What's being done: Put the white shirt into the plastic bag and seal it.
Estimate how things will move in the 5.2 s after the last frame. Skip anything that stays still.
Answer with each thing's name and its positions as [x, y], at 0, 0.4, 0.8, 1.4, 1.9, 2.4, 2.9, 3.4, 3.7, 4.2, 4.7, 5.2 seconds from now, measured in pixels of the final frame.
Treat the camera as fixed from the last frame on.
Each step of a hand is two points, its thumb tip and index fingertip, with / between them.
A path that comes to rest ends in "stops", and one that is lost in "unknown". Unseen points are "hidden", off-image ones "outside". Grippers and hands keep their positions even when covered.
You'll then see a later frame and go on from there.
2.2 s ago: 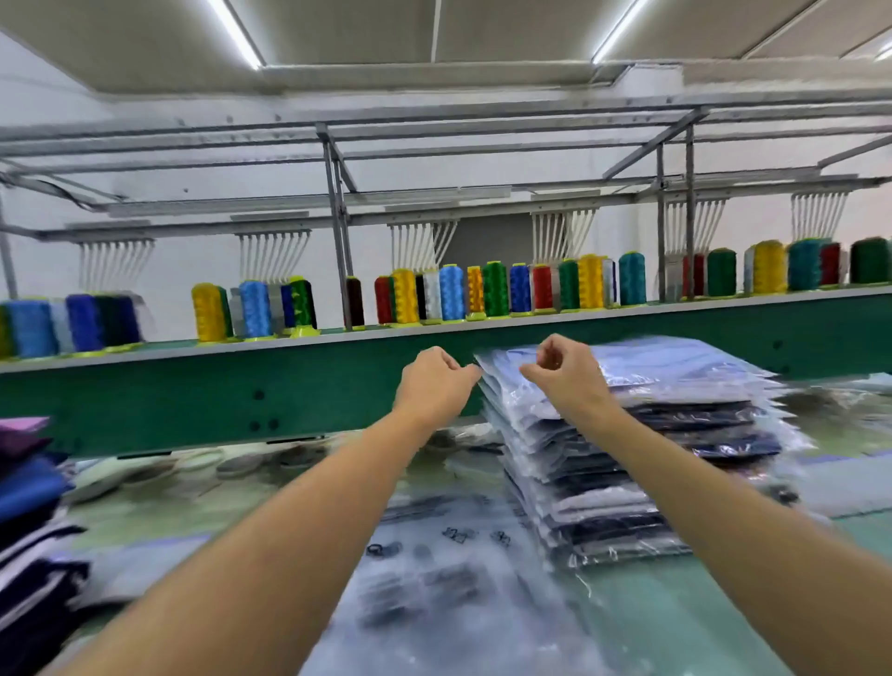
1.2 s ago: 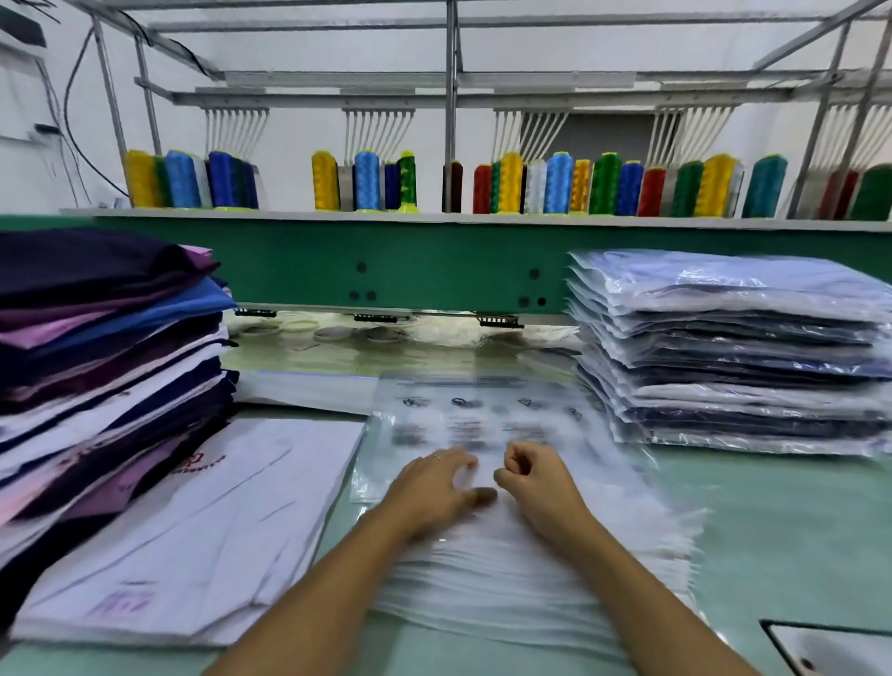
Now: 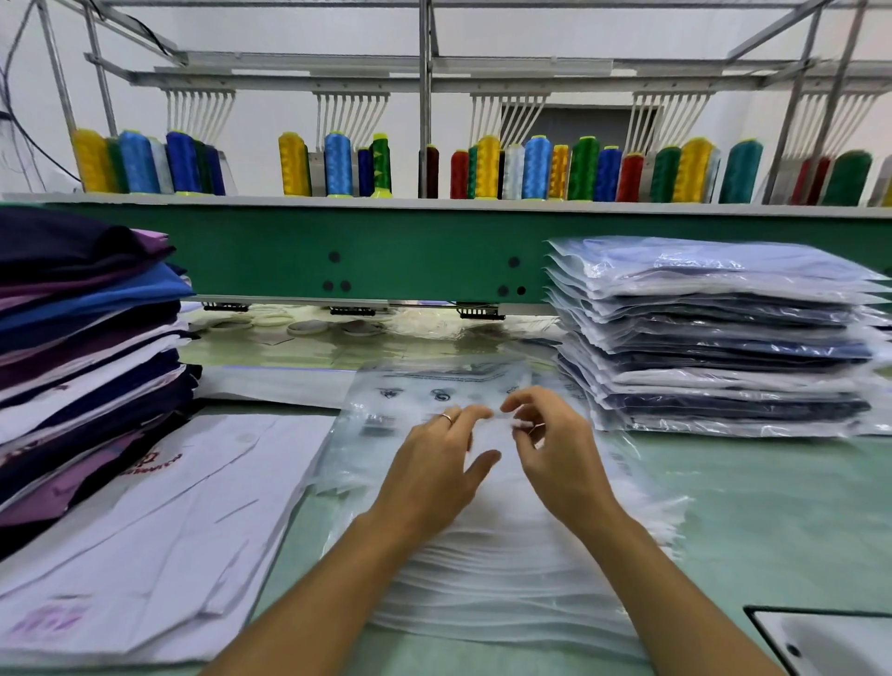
left hand: [500, 447]/[493, 412] [512, 443]/[502, 439] [508, 439]/[499, 433] [491, 441]/[483, 441] [447, 430]/[438, 434] [363, 409]/[358, 415] [406, 445]/[398, 442] [409, 439]/[406, 440] [390, 438]/[414, 446] [360, 455]/[419, 393] [362, 450]/[389, 426] [430, 463]/[418, 452]
right hand: [522, 428]/[506, 412] [520, 441]/[505, 425] [523, 446]/[500, 429] [533, 439]/[510, 426] [558, 427]/[531, 411] [603, 422]/[583, 403] [586, 433]/[565, 419] [523, 436]/[530, 433] [490, 448]/[478, 443] [558, 443]/[546, 420] [565, 451]/[548, 432] [514, 454]/[511, 454]

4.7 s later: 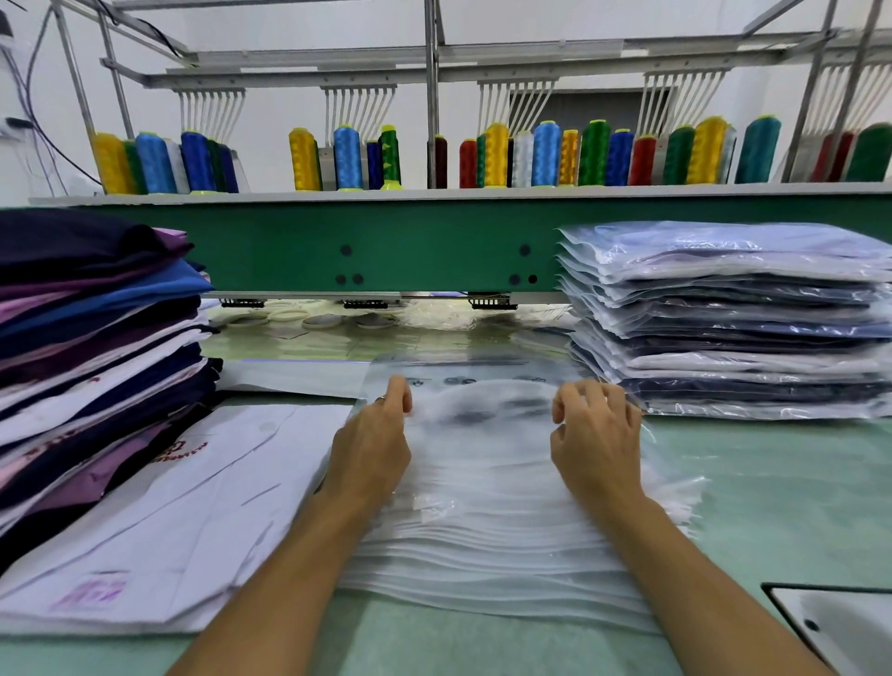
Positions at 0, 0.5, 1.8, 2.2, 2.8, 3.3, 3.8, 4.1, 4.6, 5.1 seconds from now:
white shirt with red logo: [188, 510] [188, 510] [249, 493] [242, 495] [277, 408] [443, 360] [494, 346] [494, 337] [523, 351] [522, 349]
clear plastic bag: [481, 418] [478, 422] [501, 424] [501, 424] [501, 424] [501, 424] [501, 424] [501, 424] [460, 415] [419, 396]
left hand: [379, 436]/[405, 412] [445, 447]/[434, 438] [234, 450]/[252, 444] [220, 472]/[176, 460] [259, 404]/[293, 322] [421, 372]/[444, 357] [472, 329]/[454, 323] [460, 337]/[458, 329] [450, 453]/[406, 447] [413, 399]/[402, 403]
right hand: [579, 434]/[562, 416] [528, 438]/[525, 439] [286, 462]/[283, 464] [282, 468]/[292, 424] [291, 368]/[285, 380] [433, 337]/[436, 344] [483, 329]/[484, 319] [492, 351]/[487, 333] [545, 372]/[548, 365] [557, 379]/[557, 365]

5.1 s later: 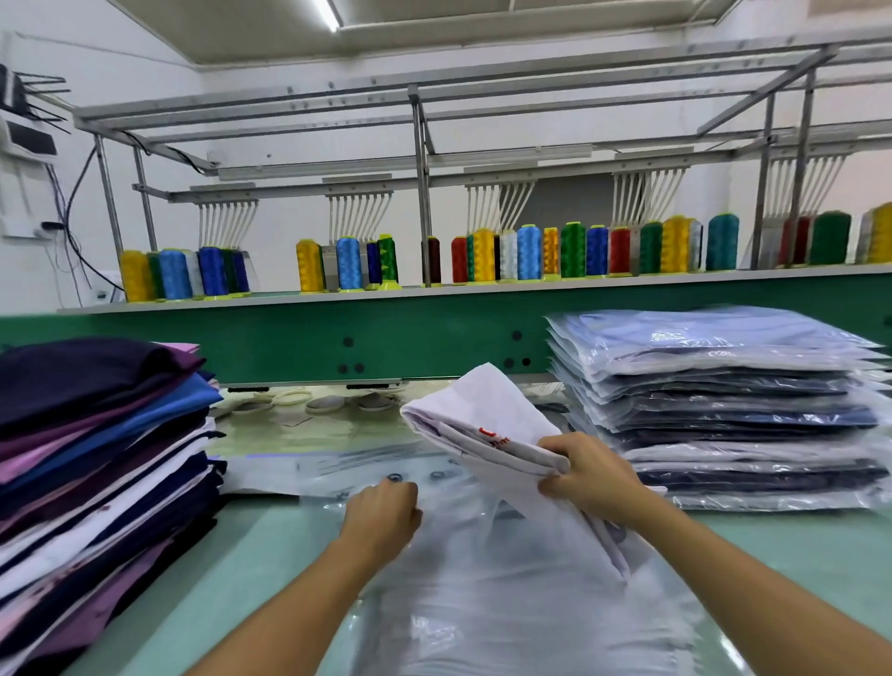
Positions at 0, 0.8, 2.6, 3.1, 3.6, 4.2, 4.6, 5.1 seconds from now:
white shirt with red logo: [513, 460] [503, 494] [474, 478] [478, 470] [484, 483] [476, 490] stops
clear plastic bag: [418, 495] [370, 479] [478, 473] [484, 470] [486, 483] [480, 488] [481, 491] [476, 496]
left hand: [411, 505]/[401, 509] [420, 433]/[411, 451] [461, 514]/[471, 441] [443, 530]/[461, 463] [416, 538]/[455, 470] [415, 554]/[428, 520] [417, 549]/[421, 532] [388, 553]/[402, 553]
right hand: [549, 486]/[549, 471] [548, 511]/[542, 499] [498, 486]/[501, 495] [477, 469]/[489, 465] [461, 490]/[487, 455] [457, 563]/[460, 555] [555, 550]/[560, 509] [607, 546]/[583, 553]

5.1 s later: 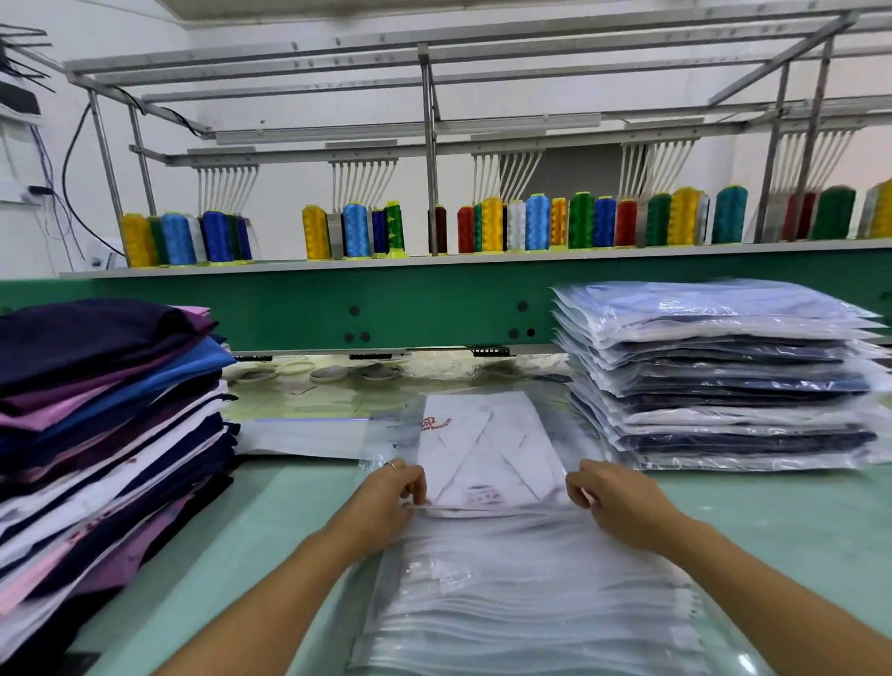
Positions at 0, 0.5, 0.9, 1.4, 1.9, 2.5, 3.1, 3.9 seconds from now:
white shirt with red logo: [485, 453] [485, 472] [484, 469] [482, 474] [484, 490] [485, 483] [483, 462] [483, 478]
clear plastic bag: [485, 457] [485, 478] [484, 474] [482, 478] [484, 490] [485, 486] [483, 466] [483, 485]
left hand: [404, 506]/[418, 505] [402, 537]/[406, 544] [400, 496]/[388, 510] [450, 419]/[444, 402] [466, 418]/[459, 408] [447, 426]/[413, 409] [464, 489]/[447, 465] [403, 507]/[391, 526]
right hand: [612, 501]/[590, 506] [604, 531]/[605, 551] [581, 476]/[599, 503] [505, 418]/[506, 398] [474, 421]/[482, 404] [520, 421]/[536, 405] [472, 485]/[472, 456] [454, 530]/[456, 509]

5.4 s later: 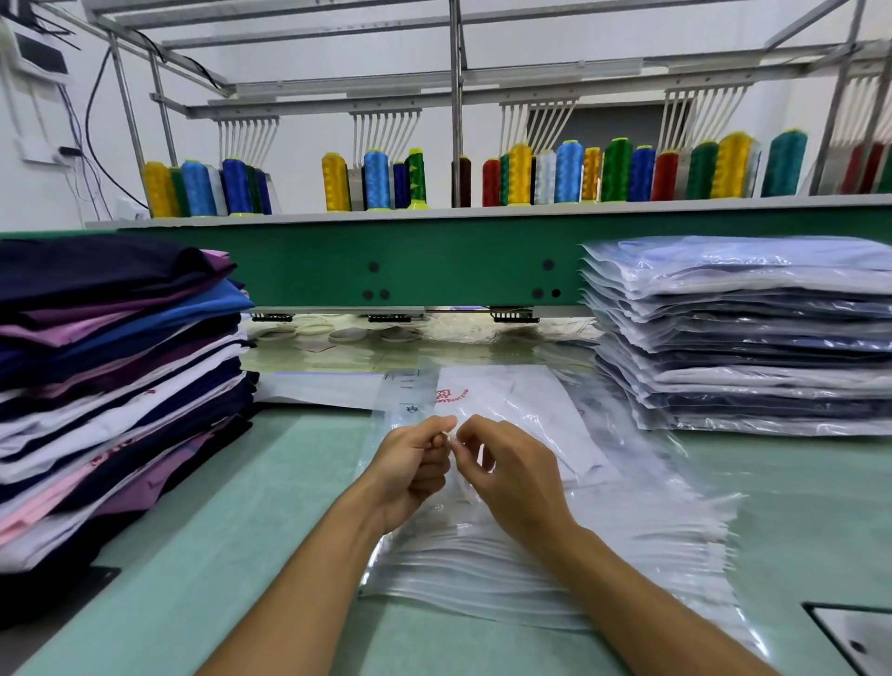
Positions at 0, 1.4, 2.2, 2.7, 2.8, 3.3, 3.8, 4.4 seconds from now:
white shirt with red logo: [513, 421] [486, 415] [483, 414] [482, 414] [486, 415] [503, 394] [477, 373] [469, 322]
clear plastic bag: [513, 425] [482, 418] [478, 418] [483, 418] [484, 418] [499, 395] [472, 369] [463, 317]
left hand: [455, 423]/[429, 446] [353, 403]/[347, 422] [343, 410]/[340, 426] [422, 377]/[445, 400] [450, 392]/[444, 413] [447, 418]/[420, 415] [418, 366]/[419, 353] [383, 315]/[381, 306]
right hand: [456, 441]/[464, 451] [553, 422]/[556, 425] [569, 417]/[582, 422] [530, 419]/[540, 421] [506, 433]/[517, 434] [479, 457]/[493, 461] [543, 397]/[543, 390] [568, 357]/[566, 342]

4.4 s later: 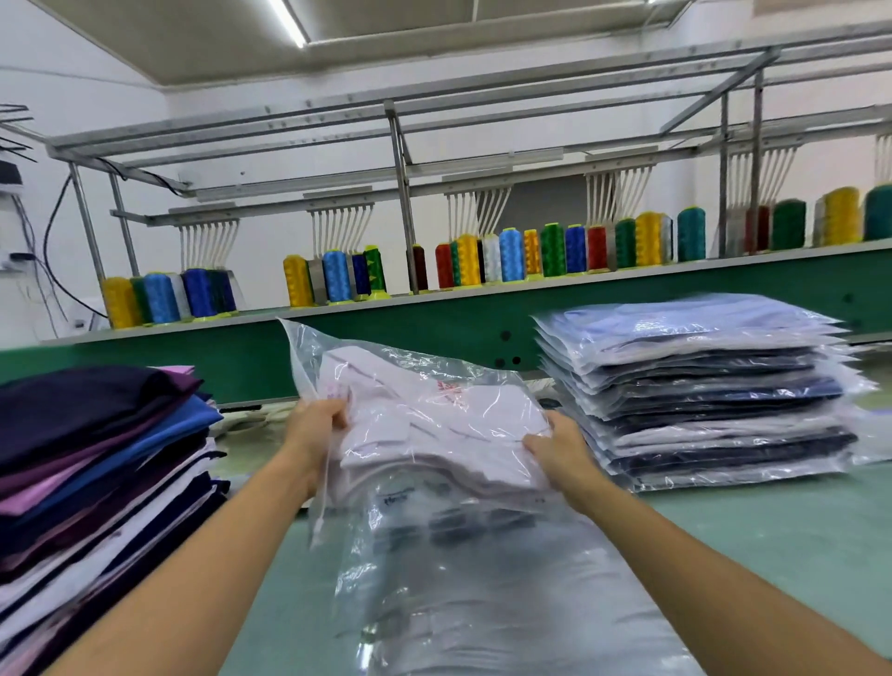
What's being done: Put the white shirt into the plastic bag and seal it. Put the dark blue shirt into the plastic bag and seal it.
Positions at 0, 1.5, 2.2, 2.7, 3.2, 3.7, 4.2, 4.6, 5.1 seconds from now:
white shirt with red logo: [432, 425] [647, 323] [646, 316] [637, 316] [672, 308] stops
clear plastic bag: [425, 425] [645, 326] [644, 320] [632, 324] [671, 306] [661, 320] stops
clear plastic bag: [481, 544] [481, 544] [481, 544] [481, 544] [481, 544] [481, 544] [481, 544] [405, 553] [401, 577]
left hand: [351, 425]/[348, 414] [560, 308]/[565, 315] [562, 319]/[564, 319] [542, 320]/[544, 314] [523, 319]/[512, 326] [463, 491]/[458, 510] [458, 560]/[440, 534] [431, 545]/[416, 546] [486, 546]/[477, 526]
right hand: [529, 438]/[526, 423] [749, 286]/[745, 286] [740, 287]/[732, 286] [721, 276]/[711, 275] [531, 338]/[552, 334] [478, 517]/[492, 511] [504, 538]/[505, 533] [512, 528]/[515, 521] [509, 508]/[505, 501]

